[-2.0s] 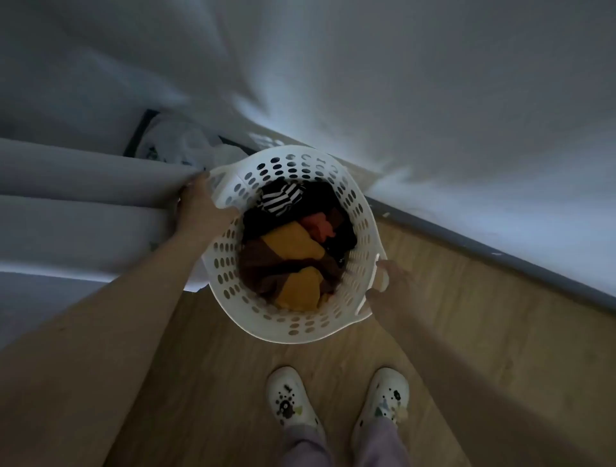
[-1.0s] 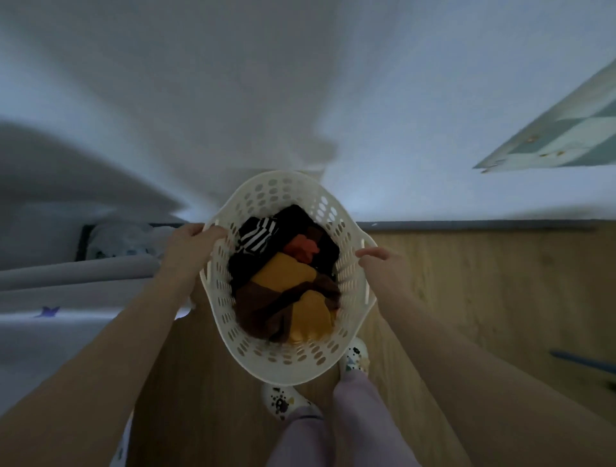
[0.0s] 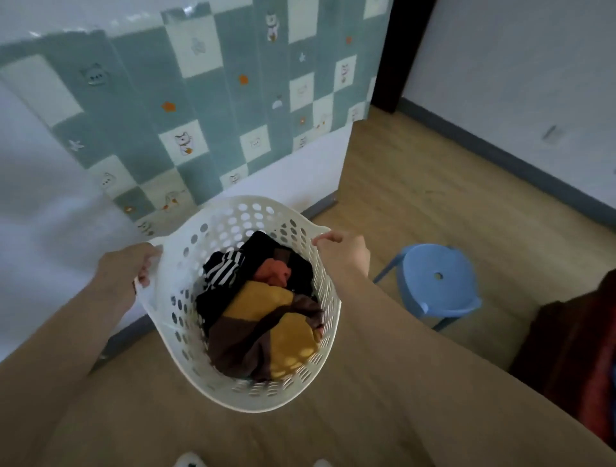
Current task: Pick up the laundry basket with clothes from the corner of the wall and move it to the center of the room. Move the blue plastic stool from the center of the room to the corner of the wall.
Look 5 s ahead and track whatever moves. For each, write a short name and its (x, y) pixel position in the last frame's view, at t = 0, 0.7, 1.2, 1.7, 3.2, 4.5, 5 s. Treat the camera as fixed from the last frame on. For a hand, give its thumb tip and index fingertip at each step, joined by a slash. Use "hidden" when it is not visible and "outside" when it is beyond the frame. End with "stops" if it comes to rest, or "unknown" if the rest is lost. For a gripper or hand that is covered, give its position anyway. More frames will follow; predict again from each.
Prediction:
white laundry basket with clothes: (250, 302) (306, 292) (292, 292) (285, 323) (283, 316) stops
blue plastic stool: (435, 282) (435, 282) (435, 282) (435, 282) (433, 285) (335, 191) (328, 196)
left hand: (158, 252)/(154, 253) (248, 246)/(245, 245) unknown
right hand: (325, 243)/(310, 240) (369, 240)/(358, 236) (337, 259)/(329, 259) (317, 293)/(319, 296) (452, 268)/(458, 271) (345, 173)/(348, 170) (337, 178)/(338, 176)

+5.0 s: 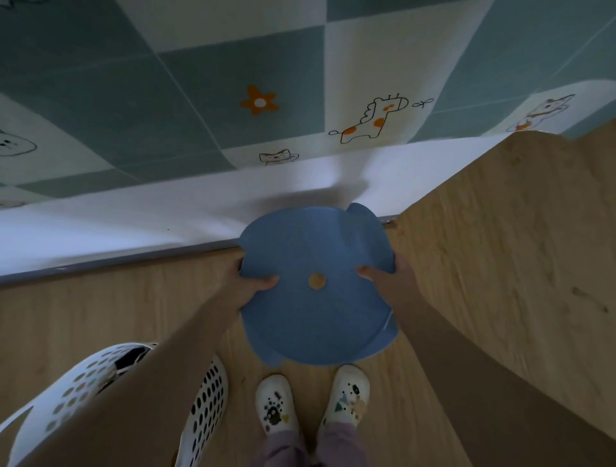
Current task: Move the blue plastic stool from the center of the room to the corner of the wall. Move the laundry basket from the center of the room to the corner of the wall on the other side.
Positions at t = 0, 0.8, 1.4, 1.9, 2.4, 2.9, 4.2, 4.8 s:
white laundry basket with clothes: (120, 404) (120, 404) (120, 404) (120, 404) (133, 437) outside outside outside
left hand: (280, 276)/(270, 259) (226, 348)/(200, 273) outside outside outside/(16, 445) outside unknown
right hand: (357, 264)/(373, 248) (298, 358)/(328, 311) outside outside outside outside unknown

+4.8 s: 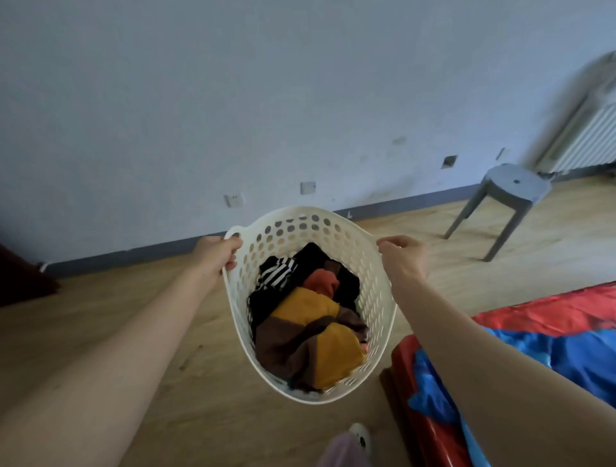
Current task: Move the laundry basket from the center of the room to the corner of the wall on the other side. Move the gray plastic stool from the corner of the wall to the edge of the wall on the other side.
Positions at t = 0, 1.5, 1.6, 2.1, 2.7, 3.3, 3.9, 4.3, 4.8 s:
white laundry basket with clothes: (309, 306) (428, 204) (425, 211) (414, 231) stops
gray plastic stool: (510, 193) (510, 193) (510, 193) (510, 193) (510, 193) (509, 192) (505, 199) (511, 175) (495, 172)
left hand: (242, 244)/(236, 250) (412, 161)/(410, 164) (410, 170)/(407, 173) (404, 194)/(399, 199) (482, 153)/(473, 154) (513, 164)/(495, 163) (514, 163)/(494, 175) (510, 149)/(499, 157) (498, 148)/(489, 158)
right hand: (385, 248)/(375, 245) (481, 169)/(478, 167) (474, 178)/(472, 176) (455, 203)/(454, 202) (500, 167)/(499, 169) (545, 183)/(550, 190) (532, 181)/(534, 188) (534, 147)/(538, 155) (514, 146)/(515, 150)

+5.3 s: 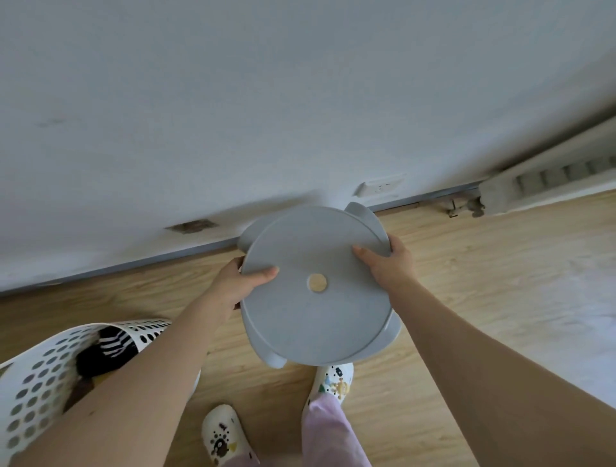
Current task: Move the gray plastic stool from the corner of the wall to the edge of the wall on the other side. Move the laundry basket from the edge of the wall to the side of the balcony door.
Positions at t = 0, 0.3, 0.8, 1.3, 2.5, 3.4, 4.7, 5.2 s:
white laundry basket with clothes: (82, 385) (82, 385) (82, 385) (82, 385) outside outside outside outside
left hand: (280, 272)/(265, 263) (241, 261)/(216, 244) outside outside outside unknown
right hand: (354, 245)/(375, 235) (341, 252)/(368, 225) (22, 405)/(68, 366) outside/(55, 465) outside unknown

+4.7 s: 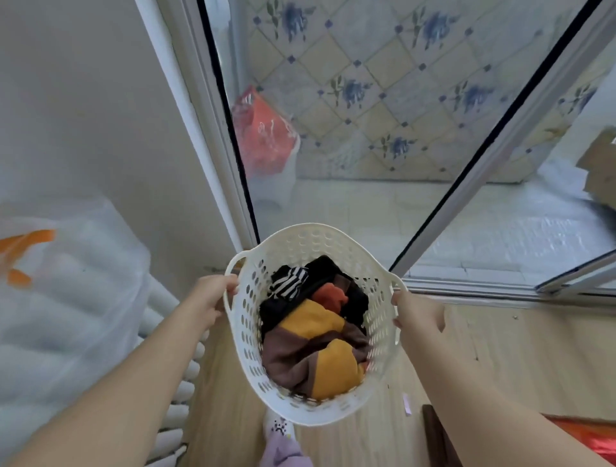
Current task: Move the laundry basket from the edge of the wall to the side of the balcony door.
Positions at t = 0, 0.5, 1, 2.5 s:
white laundry basket with clothes: (314, 324) (303, 287) (308, 306) (276, 297)
left hand: (237, 285)/(241, 283) (254, 274)/(256, 275) (257, 283)/(259, 278) (233, 289)/(226, 285)
right hand: (394, 297)/(400, 305) (357, 288)/(358, 285) (358, 307)/(357, 310) (326, 293)/(328, 288)

